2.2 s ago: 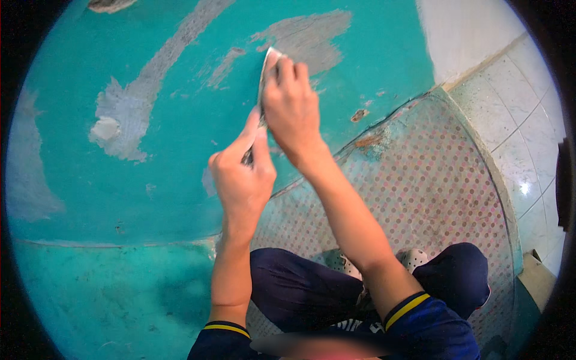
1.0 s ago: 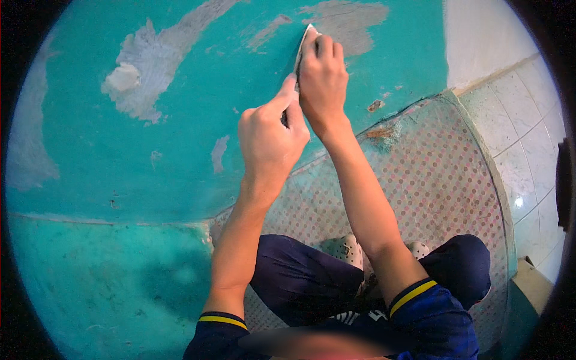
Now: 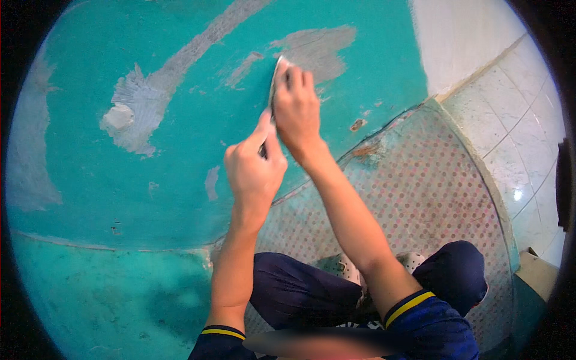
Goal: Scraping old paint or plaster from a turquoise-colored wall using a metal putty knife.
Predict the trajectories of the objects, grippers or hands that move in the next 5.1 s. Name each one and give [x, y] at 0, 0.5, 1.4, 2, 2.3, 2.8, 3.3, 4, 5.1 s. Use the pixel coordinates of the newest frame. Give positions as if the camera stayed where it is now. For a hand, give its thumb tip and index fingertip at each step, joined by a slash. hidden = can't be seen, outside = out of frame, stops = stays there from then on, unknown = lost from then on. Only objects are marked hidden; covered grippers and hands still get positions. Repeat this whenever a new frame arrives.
metal putty knife: [271, 108] [272, 100] [255, 105] [259, 92] [262, 90] [260, 94] [257, 99] [274, 92] [280, 91]
left hand: [272, 128]/[267, 113] [272, 119]/[266, 105] [248, 125]/[246, 108] [256, 109]/[253, 95] [259, 112]/[254, 97] [256, 112]/[251, 98] [266, 106]/[260, 92] [272, 114]/[267, 105] [279, 113]/[273, 96]
right hand: [283, 89]/[288, 60] [285, 78]/[292, 54] [267, 85]/[276, 59] [267, 73]/[278, 46] [271, 74]/[283, 48] [272, 74]/[282, 51] [269, 79]/[283, 50] [278, 79]/[292, 54] [286, 74]/[297, 49]

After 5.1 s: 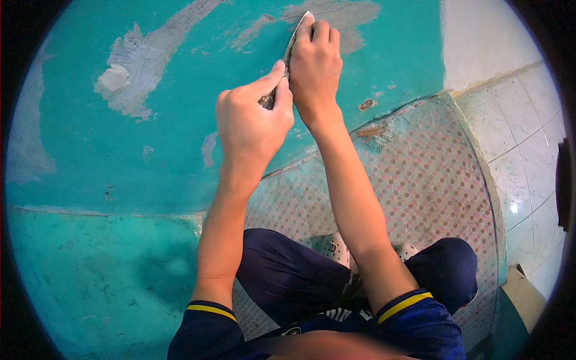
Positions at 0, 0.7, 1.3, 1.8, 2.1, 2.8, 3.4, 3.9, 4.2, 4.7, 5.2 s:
metal putty knife: [286, 61] [268, 84] [268, 83] [274, 71] [279, 78] [276, 87] [265, 94] [281, 86] [275, 94] [286, 85] [292, 73]
left hand: [284, 84]/[278, 66] [268, 106]/[263, 87] [266, 101]/[262, 86] [272, 91]/[267, 77] [275, 101]/[270, 85] [275, 105]/[270, 88] [265, 109]/[260, 91] [278, 108]/[276, 91] [275, 113]/[271, 95] [282, 108]/[278, 92] [289, 99]/[286, 82]
right hand: [295, 44]/[310, 21] [281, 62]/[290, 35] [280, 62]/[291, 36] [289, 51]/[299, 27] [287, 59]/[297, 28] [290, 66]/[296, 35] [288, 63]/[297, 39] [294, 65]/[302, 38] [289, 69]/[295, 44] [296, 67]/[304, 41] [302, 56]/[317, 33]

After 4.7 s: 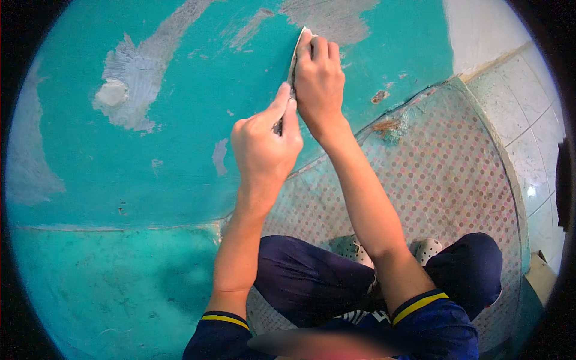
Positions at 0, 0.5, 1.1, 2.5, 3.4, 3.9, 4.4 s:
metal putty knife: [292, 83] [296, 69] [283, 77] [316, 47] [338, 58] [345, 55] [346, 56]
left hand: [290, 107]/[284, 90] [296, 96]/[291, 79] [282, 101]/[275, 85] [317, 70]/[311, 51] [338, 88]/[338, 71] [342, 86]/[345, 68] [345, 86]/[348, 66]
right hand: [300, 63]/[304, 35] [305, 51]/[316, 25] [294, 53]/[304, 30] [324, 35]/[338, 14] [341, 48]/[350, 28] [343, 45]/[357, 24] [344, 47]/[357, 24]

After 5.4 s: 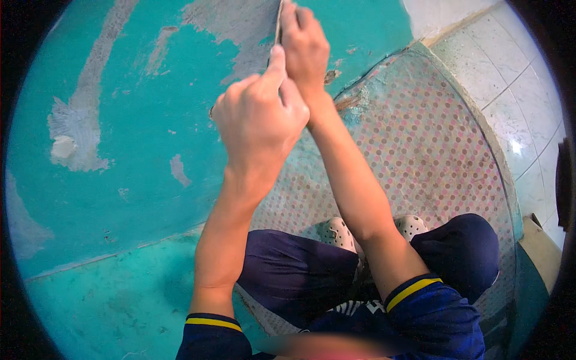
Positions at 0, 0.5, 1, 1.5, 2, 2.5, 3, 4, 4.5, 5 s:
metal putty knife: [277, 43] [263, 47] [268, 61] [286, 50] [277, 59] [276, 68] [290, 58] [275, 61] [264, 45] [270, 42]
left hand: [278, 76]/[278, 56] [267, 80]/[266, 61] [276, 89]/[275, 69] [289, 94]/[286, 70] [285, 92]/[282, 70] [286, 99]/[283, 74] [294, 93]/[294, 71] [276, 104]/[279, 75] [269, 77]/[270, 56] [275, 75]/[271, 50]
right hand: [279, 32]/[288, 5] [269, 32]/[278, 4] [271, 44]/[278, 18] [290, 32]/[297, 6] [288, 37]/[291, 9] [280, 43]/[281, 23] [291, 39]/[290, 19] [276, 39]/[281, 11] [273, 16]/outside [279, 17]/outside

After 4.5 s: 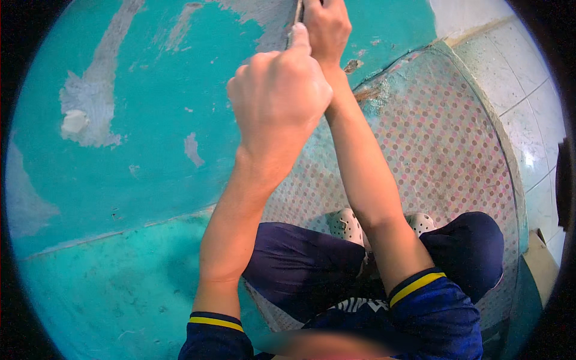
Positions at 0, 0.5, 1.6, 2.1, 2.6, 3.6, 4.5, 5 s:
metal putty knife: [293, 27] [299, 24] [296, 36] [318, 28] [307, 30] [312, 14] [306, 22] [295, 40]
left hand: [298, 57]/[300, 38] [304, 56]/[301, 32] [302, 69]/[298, 44] [325, 69]/[317, 35] [317, 68]/[312, 38] [316, 50]/[314, 30] [314, 50]/[300, 38] [298, 79]/[296, 53]
right hand: [303, 0]/outside [308, 1]/outside [303, 22]/outside [317, 11]/outside [312, 15]/outside outside [310, 1]/outside [300, 29]/outside

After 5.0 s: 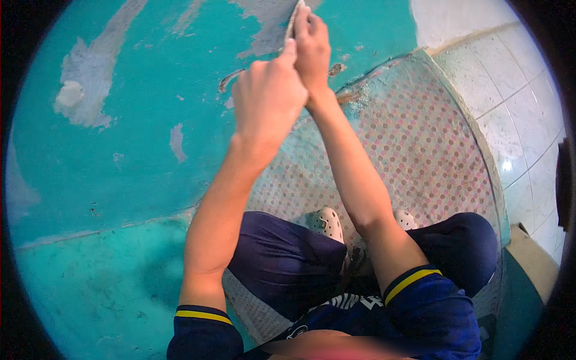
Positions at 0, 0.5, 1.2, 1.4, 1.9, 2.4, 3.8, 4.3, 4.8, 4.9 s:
metal putty knife: [288, 38] [266, 93] [319, 156] [321, 152] [332, 122] [315, 145] [309, 139] [291, 145] [295, 144] [296, 140]
left hand: [288, 72]/[288, 50] [259, 107]/[255, 91] [318, 173]/[319, 162] [314, 170]/[326, 150] [320, 136]/[333, 127] [300, 163]/[314, 144] [292, 153]/[312, 137] [278, 157]/[288, 143] [280, 157]/[294, 142] [282, 154]/[295, 137]
right hand: [292, 29]/outside [287, 66]/[294, 49] [236, 102]/[237, 93] [243, 95]/[250, 92] [414, 127]/[416, 125] [426, 122]/[426, 118] [438, 112]/[434, 104] [446, 110]/[441, 102] [438, 106]/[439, 101] [443, 106]/[444, 101]

